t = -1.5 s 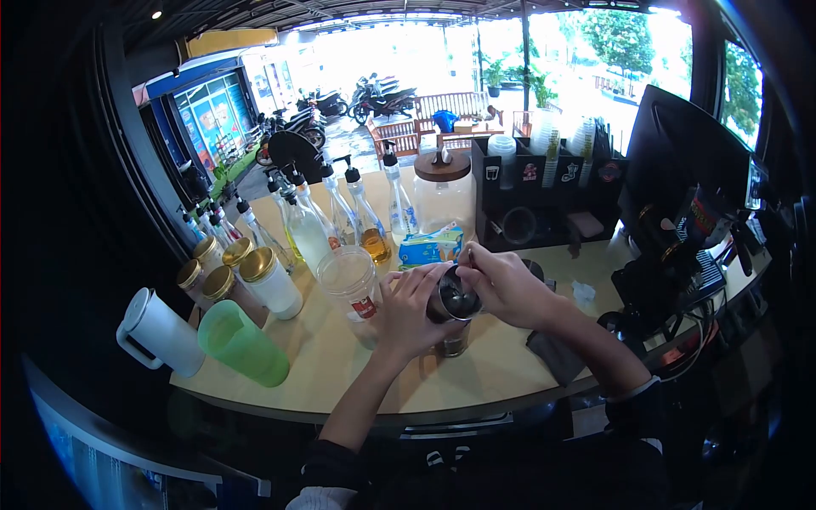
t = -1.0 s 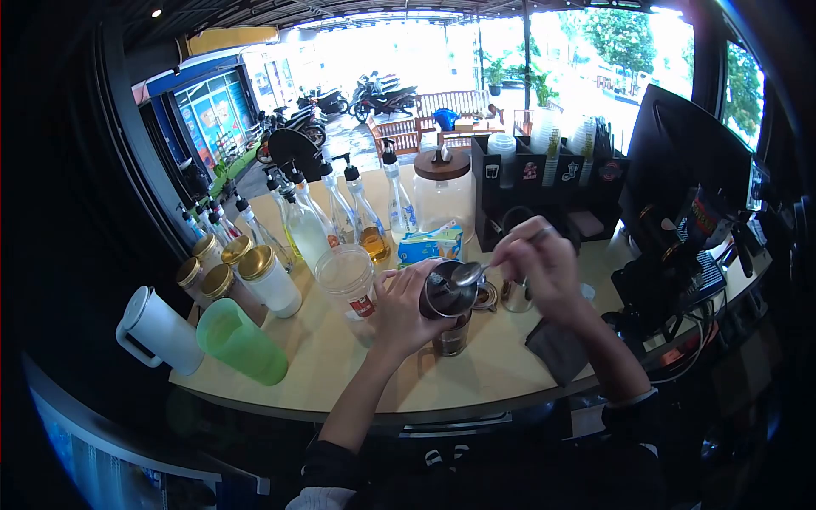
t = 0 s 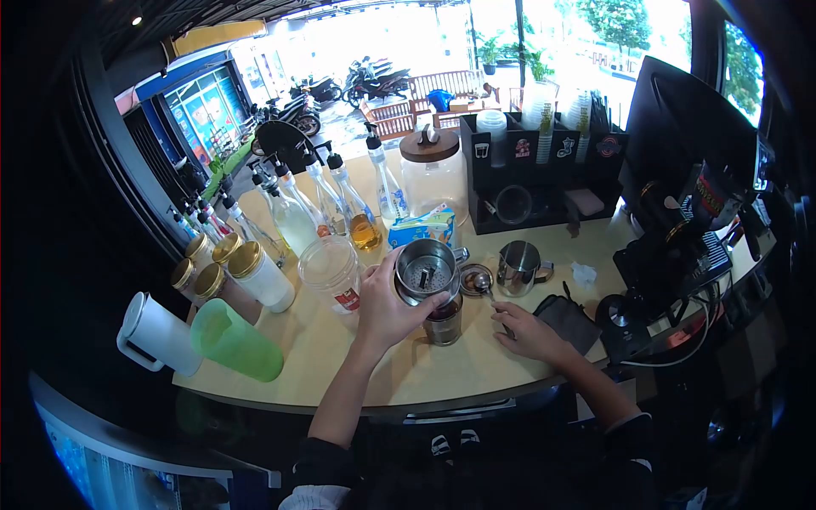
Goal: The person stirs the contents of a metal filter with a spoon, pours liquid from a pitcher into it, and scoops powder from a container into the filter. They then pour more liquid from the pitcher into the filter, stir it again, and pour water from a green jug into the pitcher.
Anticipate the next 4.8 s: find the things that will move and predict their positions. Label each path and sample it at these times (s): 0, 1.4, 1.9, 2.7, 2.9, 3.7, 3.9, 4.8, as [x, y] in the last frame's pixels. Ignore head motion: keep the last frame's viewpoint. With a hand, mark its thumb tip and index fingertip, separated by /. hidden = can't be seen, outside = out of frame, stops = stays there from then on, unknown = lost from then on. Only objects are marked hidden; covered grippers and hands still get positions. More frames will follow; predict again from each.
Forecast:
metal coffee drip filter: [426, 273] [433, 277] [433, 280] [434, 287] [434, 288] [432, 289] [432, 288] [422, 282]
small steel pitcher: [519, 268] [514, 240] [474, 251] [457, 254] [454, 256] [441, 259] [438, 259] [445, 266]
left hand: [444, 292]/[410, 247] [454, 295]/[406, 254] [460, 292]/[408, 257] [464, 293]/[412, 260] [463, 293]/[412, 259] stops
right hand: [499, 332]/[496, 318] [546, 205]/[551, 218] [472, 211]/[489, 218] [443, 216]/[465, 212] [438, 219]/[459, 213] [424, 224]/[443, 218] [421, 225]/[441, 220] [432, 234]/[445, 223]

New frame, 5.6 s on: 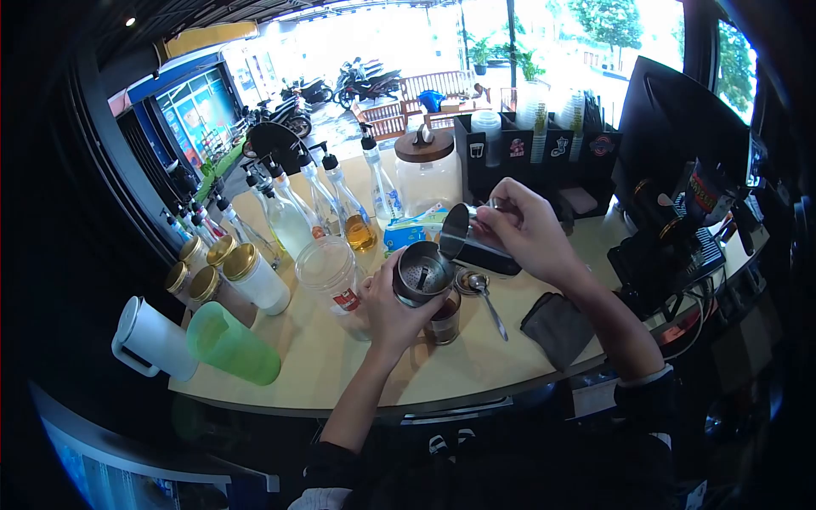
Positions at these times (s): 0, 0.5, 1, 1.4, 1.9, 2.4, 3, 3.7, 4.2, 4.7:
metal coffee drip filter: [423, 274] [420, 269] [422, 277] [431, 286] [434, 288] stops
small steel pitcher: [479, 240] [524, 250] [528, 264] stops
clear plastic powder container with red label: [334, 287] [334, 287] [334, 287] [334, 287] [334, 287] [334, 287] [351, 288] stops
white plastic scoop: hidden hidden hidden hidden hidden hidden hidden hidden [340, 311] [332, 270]
left hand: [446, 291]/[405, 247] [440, 284]/[404, 243] [442, 295]/[408, 250] [448, 305]/[414, 257] [436, 321]/[394, 258] [303, 311]/[296, 271] [370, 337]/[337, 280] [371, 339]/[338, 280] stops
right hand: [477, 207]/[489, 214] [542, 223]/[547, 233] [551, 253]/[553, 261] [546, 262]/[545, 270] [523, 264]/[543, 240] [314, 270]/[312, 264] [348, 303]/[347, 293] [347, 296]/[349, 288] [343, 286]/[352, 282] [354, 256]/[351, 258]

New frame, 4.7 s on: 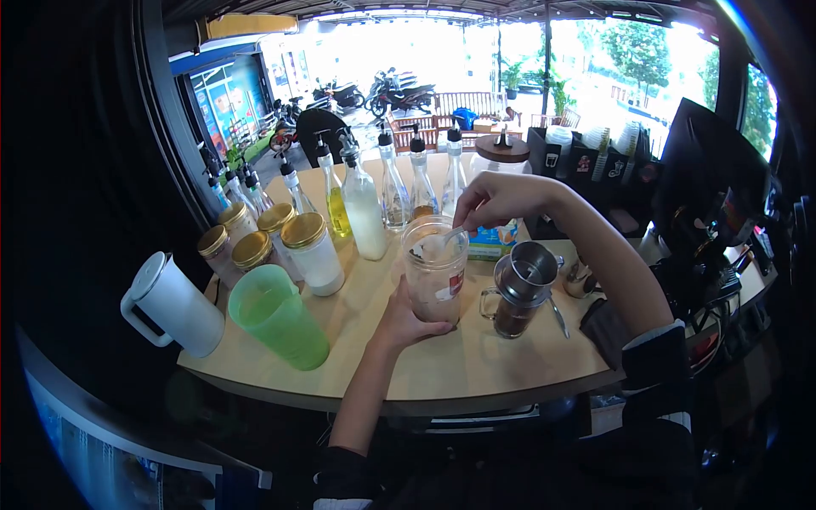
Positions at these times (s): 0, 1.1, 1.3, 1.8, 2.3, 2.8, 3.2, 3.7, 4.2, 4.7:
clear plastic powder container with red label: [435, 273] [424, 277] [423, 277] [426, 276] [428, 273] [428, 274] [424, 275] [418, 265] stops
white plastic scoop: [441, 241] [548, 245] [547, 246] [561, 254] [557, 257] [544, 237] hidden hidden hidden hidden
left hand: [450, 324]/[422, 265] [447, 325]/[427, 274] [446, 327]/[425, 273] [450, 322]/[431, 277] [458, 321]/[435, 275] [454, 322]/[426, 273] [446, 322]/[418, 268] [425, 304]/[380, 257] [533, 296]/[503, 248] [530, 300]/[502, 264]
right hand: [471, 228]/[462, 231] [575, 257]/[570, 246] [573, 261]/[567, 250] [588, 272]/[584, 259] [586, 281]/[583, 264] [580, 262]/[573, 243] [473, 231]/[455, 224] [538, 229]/[533, 209] [607, 267]/[611, 256] [604, 273]/[600, 281]

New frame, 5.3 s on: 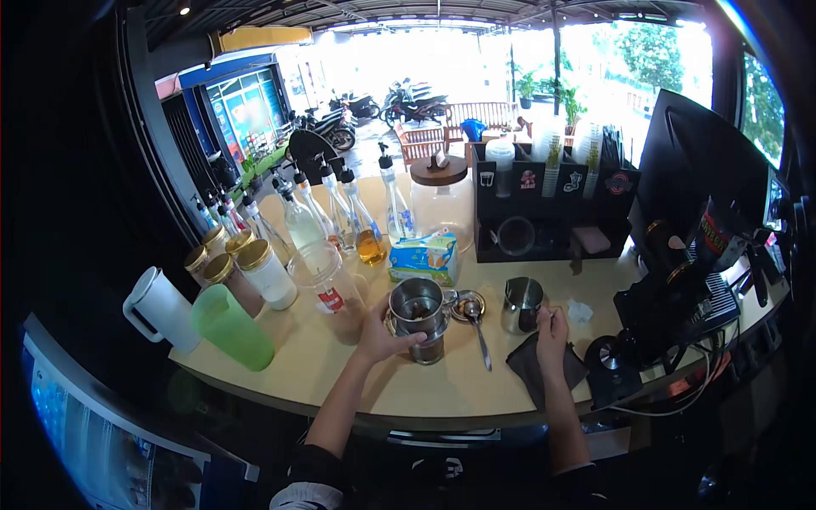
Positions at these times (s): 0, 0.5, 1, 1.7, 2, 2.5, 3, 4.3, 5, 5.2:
small steel pitcher: [523, 305] [515, 298] [429, 265] [380, 247] [370, 248] [367, 246] [349, 242] [333, 231] [324, 228] [320, 229]
right hand: [544, 304]/[541, 315] [557, 293]/[551, 305] [487, 240]/[507, 252] [446, 233]/[472, 234] [437, 237]/[461, 235] [432, 239]/[457, 237] [428, 238]/[450, 237] [431, 230]/[456, 226] [417, 227]/[441, 221] [412, 230]/[435, 223]

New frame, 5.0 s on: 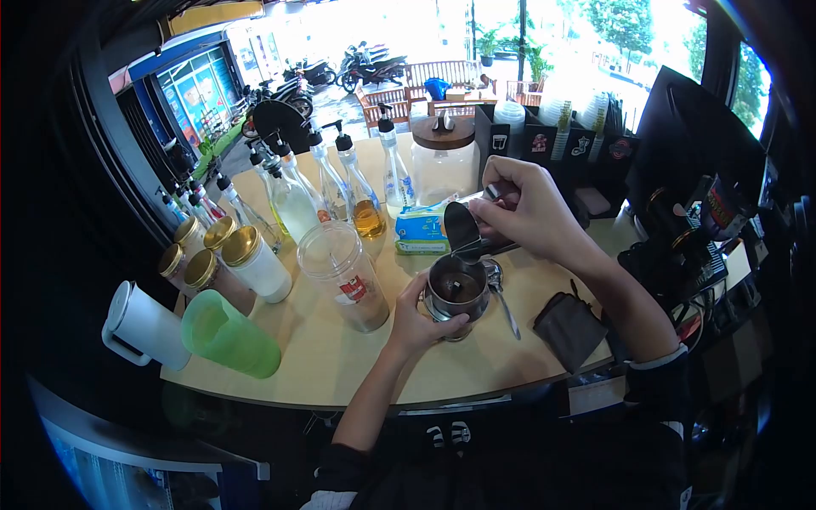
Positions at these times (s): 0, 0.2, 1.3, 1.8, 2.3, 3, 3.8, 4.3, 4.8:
metal spoon: [505, 306] [505, 306] [505, 306] [505, 306] [506, 308] [534, 240] [490, 265] stops
small steel pitcher: [479, 229] [476, 232] [547, 248] [547, 258] [551, 243] stops
right hand: [475, 202]/[498, 195] [471, 206]/[493, 197] [547, 216]/[557, 226] [557, 242]/[558, 249] [513, 315]/[504, 309] [543, 243]/[544, 236] [485, 271]/[481, 263] [482, 276]/[478, 268] [478, 278]/[477, 267]

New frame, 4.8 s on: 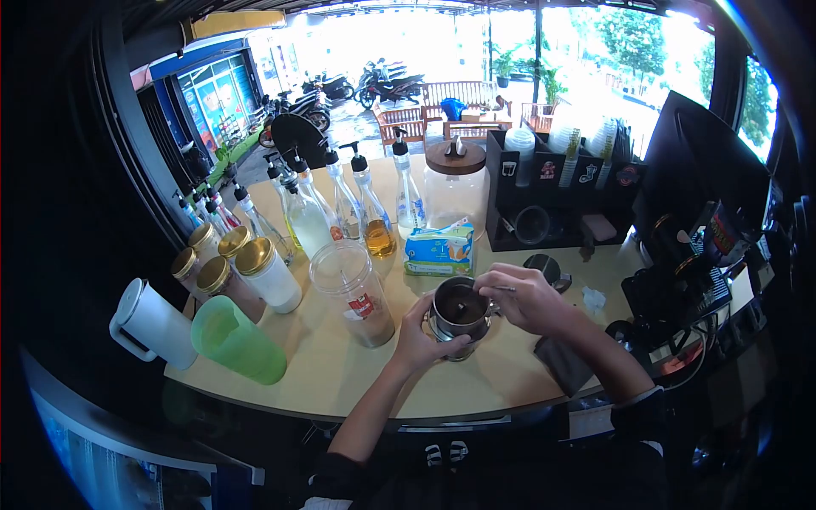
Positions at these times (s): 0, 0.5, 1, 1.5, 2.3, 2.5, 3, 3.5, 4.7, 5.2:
metal spoon: [486, 288] [483, 296] [481, 300] [483, 300] [482, 304] [483, 303] [482, 306] [478, 313] [492, 298] [492, 291]
right hand: [479, 301]/[479, 291] [480, 297]/[480, 288] [477, 303]/[477, 294] [480, 302]/[481, 295] [477, 304]/[478, 298] [477, 306]/[478, 300] [476, 313]/[476, 303] [472, 319]/[473, 310] [482, 297]/[483, 293] [485, 290]/[485, 287]

